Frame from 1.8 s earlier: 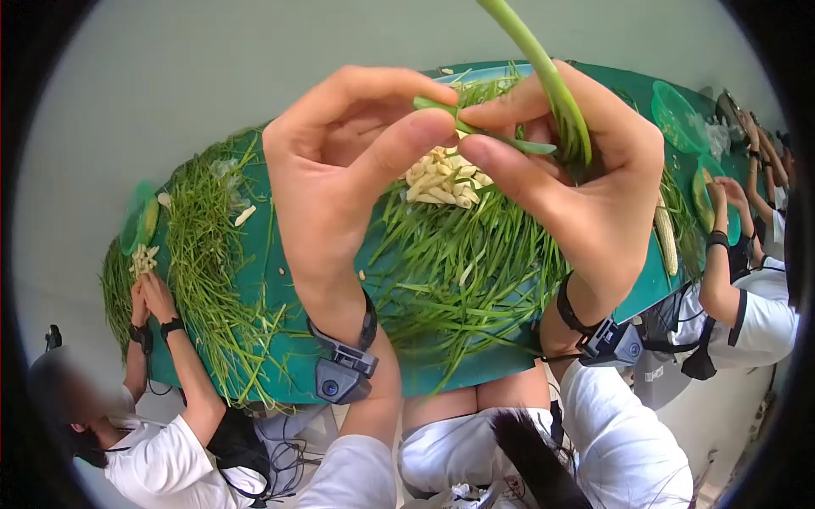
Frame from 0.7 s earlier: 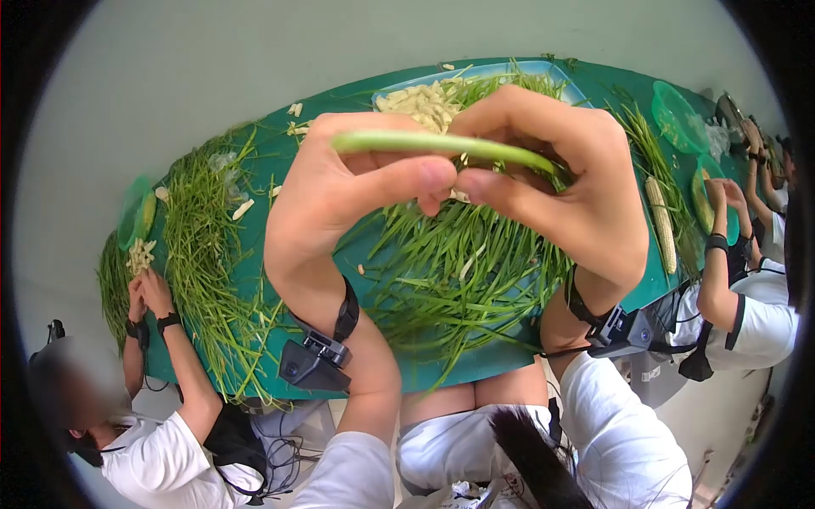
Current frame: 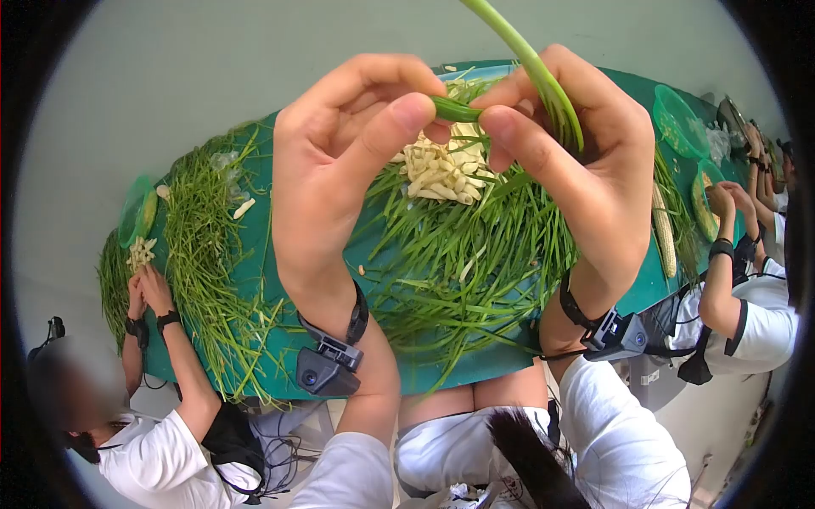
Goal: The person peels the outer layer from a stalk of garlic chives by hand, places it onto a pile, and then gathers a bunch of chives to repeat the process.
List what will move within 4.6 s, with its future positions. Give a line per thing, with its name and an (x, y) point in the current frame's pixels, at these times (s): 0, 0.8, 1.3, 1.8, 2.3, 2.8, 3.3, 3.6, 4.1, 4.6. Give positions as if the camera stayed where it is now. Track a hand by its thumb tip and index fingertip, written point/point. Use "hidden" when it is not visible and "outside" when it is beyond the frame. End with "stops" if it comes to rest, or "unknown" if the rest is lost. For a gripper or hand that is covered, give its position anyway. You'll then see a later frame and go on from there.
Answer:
garlic chive stalk: (569, 127) (563, 144) (554, 111) (552, 126) (554, 122) (551, 132) (554, 118) (553, 111) (549, 84) (532, 62)
left hand: (421, 98)/(431, 86) (446, 105)/(471, 99) (458, 86)/(463, 60) (413, 85)/(431, 47) (416, 97)/(431, 80) (417, 96)/(444, 72) (411, 80)/(460, 80) (421, 80)/(451, 91) (466, 94)/(463, 67) (455, 118)/(455, 87)
right hand: (494, 123)/(495, 110) (488, 147)/(494, 84) (497, 85)/(513, 89) (492, 112)/(489, 93) (487, 116)/(479, 84) (485, 129)/(482, 115) (491, 88)/(495, 70) (478, 92)/(476, 64) (509, 56)/(487, 67) (512, 57)/(496, 90)

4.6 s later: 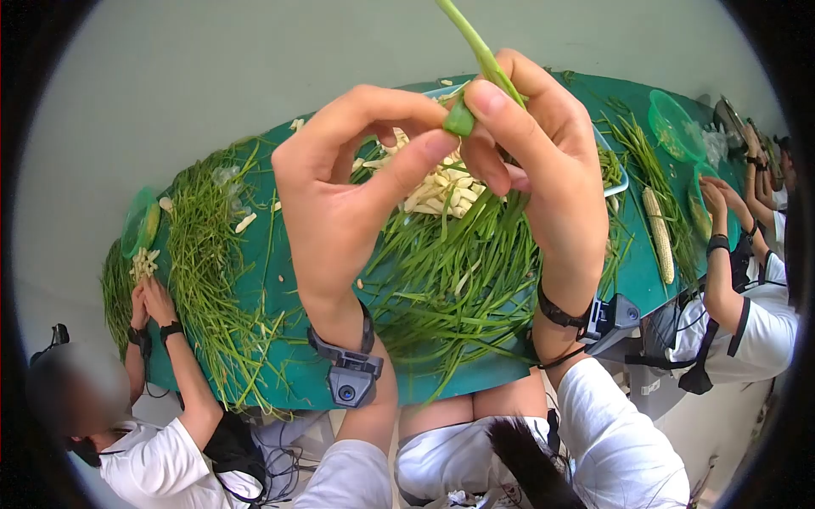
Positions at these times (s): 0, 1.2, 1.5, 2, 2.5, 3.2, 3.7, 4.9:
garlic chive stalk: (503, 87) (456, 95) (483, 101) (483, 103) (468, 106) (490, 127) (502, 141) (509, 136)
left hand: (433, 145)/(431, 115) (407, 151)/(394, 124) (407, 156)/(392, 123) (414, 172)/(391, 112) (423, 183)/(415, 94) (410, 155)/(394, 144) (396, 151)/(412, 151) (390, 173)/(412, 172)
right hand: (478, 86)/(468, 117) (453, 100)/(418, 133) (453, 100)/(418, 123) (448, 95)/(414, 116) (448, 107)/(410, 154) (436, 124)/(409, 118) (422, 151)/(412, 122) (436, 139)/(426, 121)

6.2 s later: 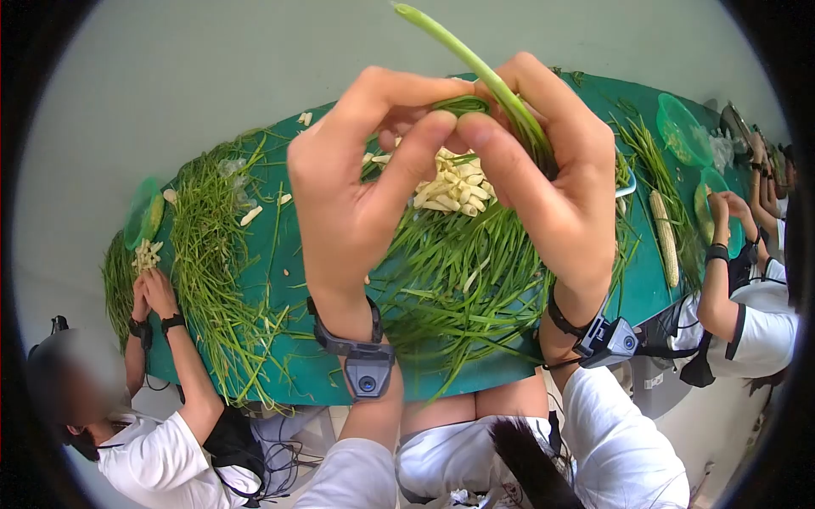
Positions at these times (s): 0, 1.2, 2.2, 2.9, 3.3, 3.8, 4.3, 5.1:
garlic chive stalk: (532, 134) (525, 99) (494, 104) (476, 157) (470, 133) (583, 152) (676, 239) hidden
left hand: (441, 112)/(446, 89) (476, 127)/(471, 127) (436, 112)/(444, 133) (410, 123)/(444, 147) (433, 99)/(441, 143) (296, 150)/(289, 154) (368, 139)/(361, 175) (490, 205)/(484, 199)
right hand: (468, 121)/(482, 119) (495, 94)/(499, 143) (466, 108)/(450, 145) (451, 161)/(455, 142) (433, 142)/(450, 129) (605, 82)/(560, 71) (763, 212)/(745, 169) (610, 93)/(600, 73)

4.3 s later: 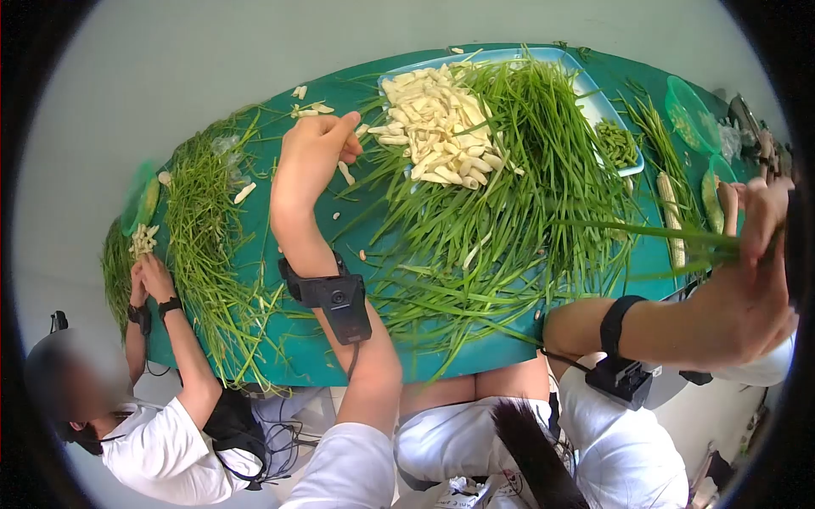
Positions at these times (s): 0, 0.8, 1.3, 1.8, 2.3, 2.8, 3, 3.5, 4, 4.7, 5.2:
garlic chive stalk: hidden hidden (476, 207) (476, 200) (468, 196) (491, 178) (517, 160) (517, 113) (586, 81) (541, 128) (528, 74)
left hand: (357, 112)/(351, 150) (491, 183)/(484, 176) (500, 136)/(497, 141) (516, 144)/(513, 129) (505, 133)/(502, 131) (523, 129)/(526, 139) (518, 123)/(526, 123) (503, 116)/(518, 127) (455, 127)/(463, 156) (496, 73)/(502, 64) (506, 61)/(521, 107)
right hand: (787, 221)/(772, 170) (624, 67)/(613, 46) (562, 98)/(556, 83) (538, 117)/(544, 108) (592, 53)/(540, 66) (609, 47)/(586, 47) (642, 37)/(601, 15) (561, 60)/(534, 46) (716, 76)/(695, 57) (567, 41)/(563, 33) (535, 51)/(517, 40)

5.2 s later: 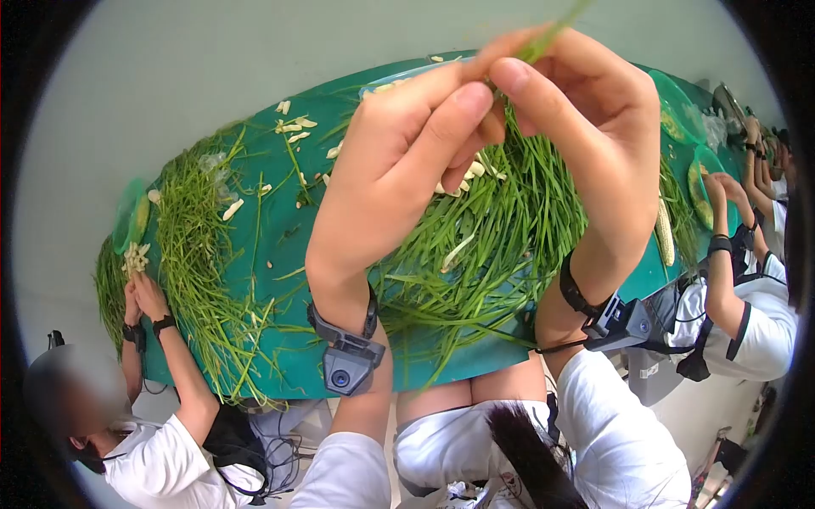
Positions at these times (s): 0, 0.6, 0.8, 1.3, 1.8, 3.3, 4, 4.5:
garlic chive stalk: (499, 92) (490, 95) (500, 86) (526, 101) (659, 146) (547, 93) hidden hidden
garlic chive stalk with dry sheath: (457, 249) (457, 249) (457, 249) (457, 249) (457, 249) (452, 208) (458, 156) (464, 162)
left hand: (474, 81)/(495, 126) (436, 111)/(452, 153) (407, 120)/(438, 143) (347, 123)/(360, 147) (323, 123)/(314, 155) (447, 199)/(442, 195) (426, 129)/(435, 134) (447, 162)/(449, 159)
right hand: (506, 66)/(488, 55) (602, 39)/(571, 37) (629, 44)/(600, 34) (775, 160)/(757, 128) unknown

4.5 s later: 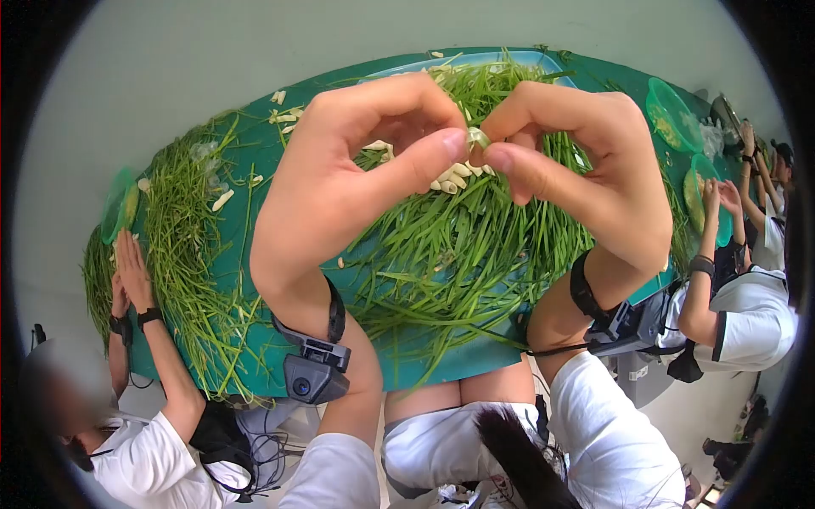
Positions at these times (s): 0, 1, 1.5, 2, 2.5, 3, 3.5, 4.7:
garlic chive stalk with dry sheath: (478, 140) (468, 148) (444, 134) (446, 128) (482, 134) (484, 141) (482, 128) (467, 106)
left hand: (458, 141)/(458, 141) (444, 146)/(446, 124) (424, 122)/(427, 114) (439, 136)/(439, 109) (464, 156)/(458, 102) (468, 146)/(465, 99) (469, 149)/(457, 80) (451, 114)/(446, 90)
right hand: (495, 151)/(503, 152) (490, 160)/(501, 153) (478, 136)/(483, 110) (470, 136)/(484, 122) (504, 145)/(515, 130) (491, 159)/(512, 133) (506, 129)/(510, 118) (495, 126)/(504, 104)

